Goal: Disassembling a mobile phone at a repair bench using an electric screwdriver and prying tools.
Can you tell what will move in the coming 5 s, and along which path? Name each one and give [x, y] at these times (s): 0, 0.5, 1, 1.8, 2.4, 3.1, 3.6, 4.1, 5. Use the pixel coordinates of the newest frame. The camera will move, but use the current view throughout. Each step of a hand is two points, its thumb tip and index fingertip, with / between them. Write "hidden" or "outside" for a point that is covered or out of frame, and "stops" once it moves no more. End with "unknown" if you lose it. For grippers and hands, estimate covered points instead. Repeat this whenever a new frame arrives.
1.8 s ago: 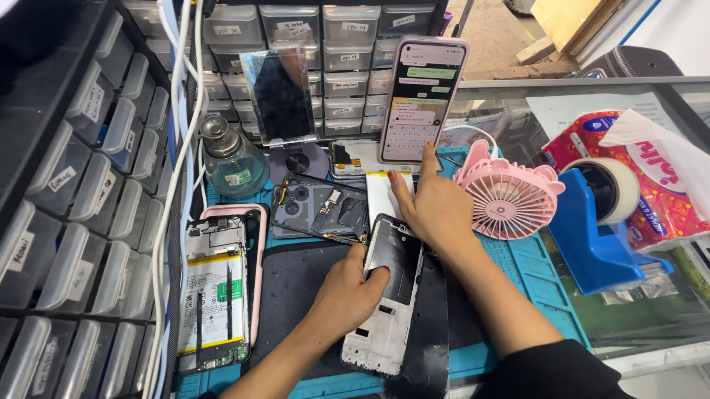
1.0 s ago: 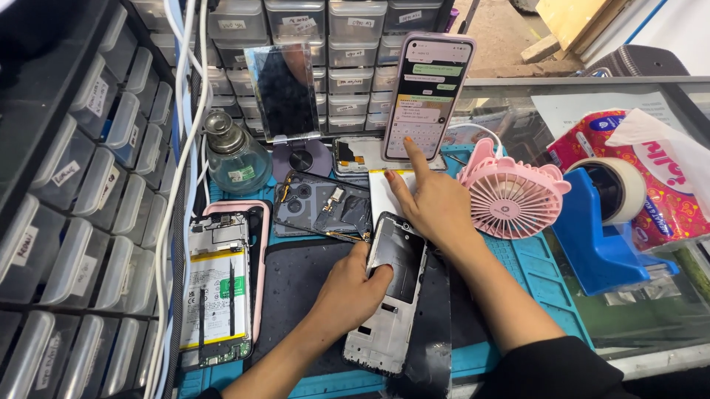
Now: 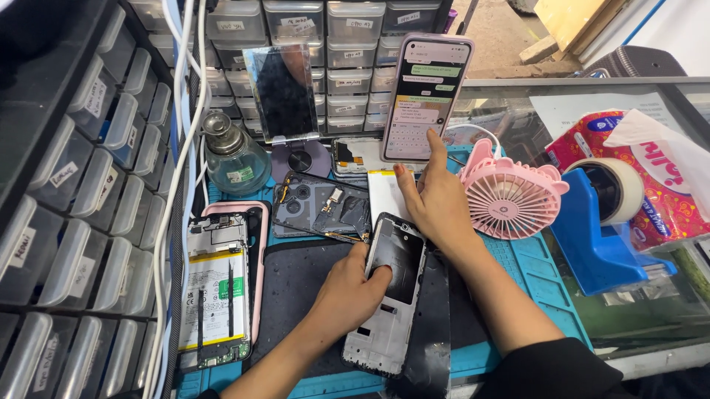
pink desk fan: [509, 196] [509, 196] [509, 196] [509, 196] [534, 203] [527, 208] [533, 206] [531, 207] [548, 207]
slim silver pry tool: hidden hidden hidden [452, 240] [452, 240] [452, 240] [452, 240] [442, 235] [388, 209]
right hand: [399, 166]/[433, 133] [405, 164]/[443, 126] [409, 158]/[443, 123] [521, 126]/[512, 116] [465, 199]/[457, 202] [449, 192]/[447, 190] [449, 175]/[449, 177] [448, 187]/[441, 187] [462, 181]/[449, 177]

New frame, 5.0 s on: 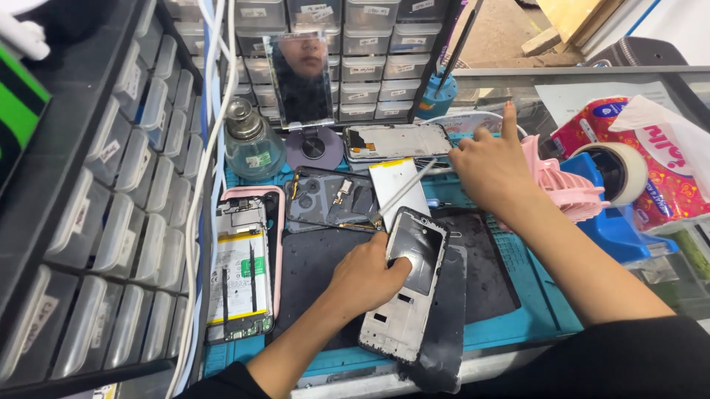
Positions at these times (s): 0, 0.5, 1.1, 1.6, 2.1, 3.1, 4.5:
silver and black phone midframe: [404, 284] [404, 282] [389, 243] [369, 200] [364, 192] [340, 197] [324, 196]
black phone display panel: [445, 317] [445, 317] [445, 317] [445, 317] [453, 296] [466, 256] [466, 256]
pink desk fan: [558, 186] [502, 189] [497, 163] stops
slim silver pry tool: [406, 188] [406, 188] [406, 188] [406, 188] [406, 188] [423, 240] hidden
silver craft knife: hidden [450, 116] [704, 295] [667, 260] [598, 284] stops
left hand: [399, 260]/[388, 255] [401, 260]/[388, 256] [383, 222]/[389, 220] [354, 188]/[360, 172] [348, 181]/[352, 164] [322, 169]/[363, 161] [305, 169]/[350, 165]
right hand: [473, 165]/[460, 161] [453, 138]/[455, 133] [692, 299]/[699, 278] [644, 275]/[696, 277] [478, 280]/[492, 233] [415, 238]/[411, 233] [387, 259]/[391, 260]

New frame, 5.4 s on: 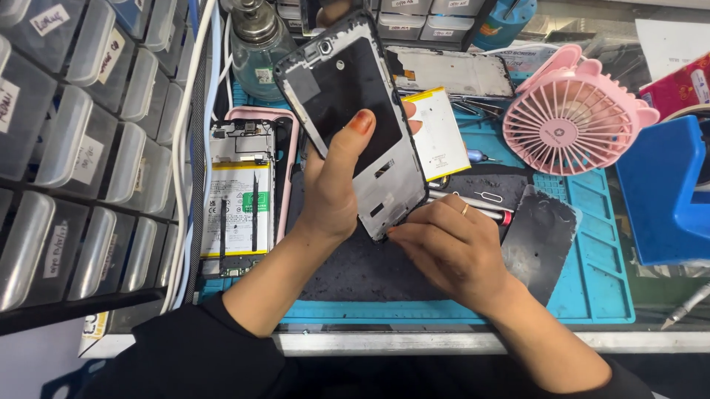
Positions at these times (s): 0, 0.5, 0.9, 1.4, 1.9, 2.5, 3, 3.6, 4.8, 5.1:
silver and black phone midframe: [357, 127] [373, 141] [357, 144] [334, 134] [311, 109] [332, 117] [332, 119] [354, 138] [307, 110] [328, 119]
left hand: [368, 115]/[409, 109] [393, 134]/[417, 121] [348, 104]/[394, 113] [346, 120]/[380, 110] [322, 103]/[356, 81] [345, 111]/[385, 97] [345, 112]/[382, 96] [337, 101]/[401, 109] [287, 94]/[363, 78] [317, 112]/[320, 144]
right hand: [396, 231]/[398, 232] [398, 235]/[396, 243] [408, 236]/[407, 239] [412, 229]/[413, 226] [461, 236]/[461, 233] [471, 235]/[463, 235] [475, 234]/[471, 230] [428, 226]/[426, 218] [425, 207]/[429, 208] [426, 218]/[452, 231]

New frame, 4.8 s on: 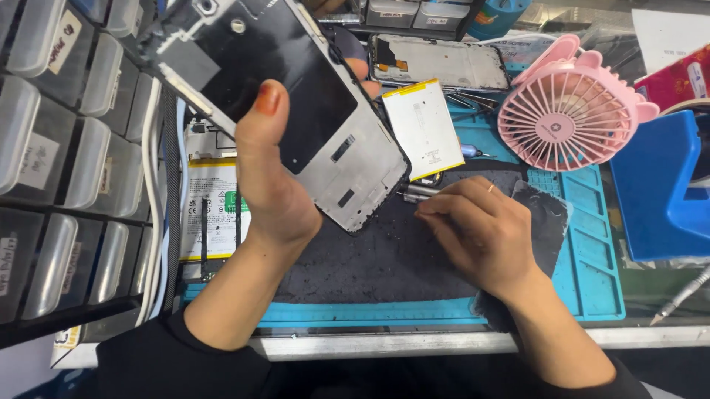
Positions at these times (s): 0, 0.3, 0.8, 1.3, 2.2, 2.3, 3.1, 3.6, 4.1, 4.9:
silver and black phone midframe: [294, 105] [318, 115] [350, 131] [354, 127] [348, 135] [304, 114] [347, 157] [371, 156] [314, 105] [336, 126]
left hand: [271, 88]/[356, 70] [306, 107]/[310, 142] [350, 120]/[352, 161] [373, 146]/[414, 114] [371, 194]/[368, 176] [307, 129]/[369, 85] [364, 212]/[406, 119] [407, 216]/[401, 132] [339, 165]/[390, 112] [298, 100]/[386, 89]
right hand: [421, 206]/[426, 208] [422, 218]/[450, 232] [426, 215]/[432, 220] [444, 205]/[442, 211] [445, 225]/[447, 222] [436, 229]/[432, 228] [419, 189]/[427, 202] [414, 194]/[417, 203] [408, 205]/[401, 219] [402, 210]/[394, 210]

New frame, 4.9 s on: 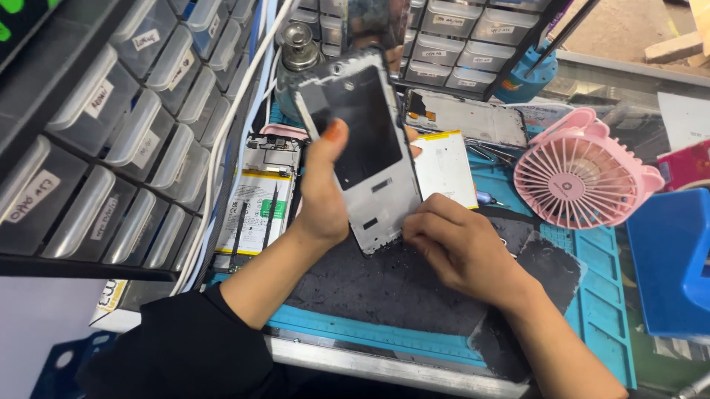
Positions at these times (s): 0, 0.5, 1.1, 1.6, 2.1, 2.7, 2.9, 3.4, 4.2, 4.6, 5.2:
silver and black phone midframe: [361, 153] [350, 151] [355, 147] [353, 146] [341, 133] [388, 164] [386, 165] [368, 156] [387, 178] [414, 258] [405, 257]
left hand: [335, 129]/[404, 129] [300, 99]/[373, 108] [312, 116]/[399, 128] [316, 130]/[334, 115] [290, 109]/[377, 92] [353, 165]/[430, 142] [365, 175]/[427, 142] [317, 153]/[404, 130] [333, 139]/[368, 121] [403, 180]/[442, 196] [408, 185]/[441, 208]
right hand: [409, 236]/[402, 235] [418, 241]/[417, 246] [395, 239]/[392, 235] [411, 237]/[406, 243] [409, 245]/[413, 251] [397, 246]/[402, 250] [390, 257]/[402, 257] [386, 249]/[391, 247] [440, 200]/[444, 212] [460, 189]/[477, 179] [465, 184]/[466, 187]

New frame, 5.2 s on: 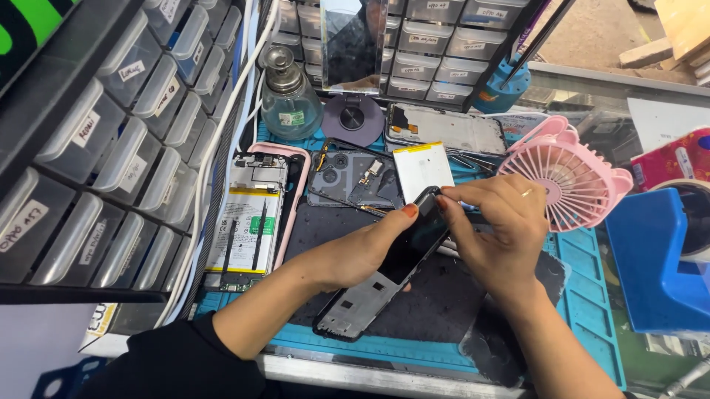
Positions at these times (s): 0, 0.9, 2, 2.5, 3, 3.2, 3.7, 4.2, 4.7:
silver and black phone midframe: [388, 266] [382, 257] [386, 267] [372, 226] [366, 211] [362, 203] [351, 191] [342, 186] [335, 164]
left hand: [387, 196]/[422, 217] [407, 192]/[423, 217] [415, 211]/[417, 239] [377, 159]/[425, 208] [374, 154]/[407, 180] [366, 150]/[406, 177] [339, 124]/[394, 160] [329, 117]/[389, 149] [299, 102]/[367, 119]
right hand: [441, 193]/[442, 196] [463, 186]/[459, 190] [463, 198]/[456, 207] [454, 245]/[464, 252] [434, 269]/[429, 272] [433, 265]/[425, 260] [436, 248]/[432, 248] [454, 264]/[467, 262] [467, 211]/[469, 188]

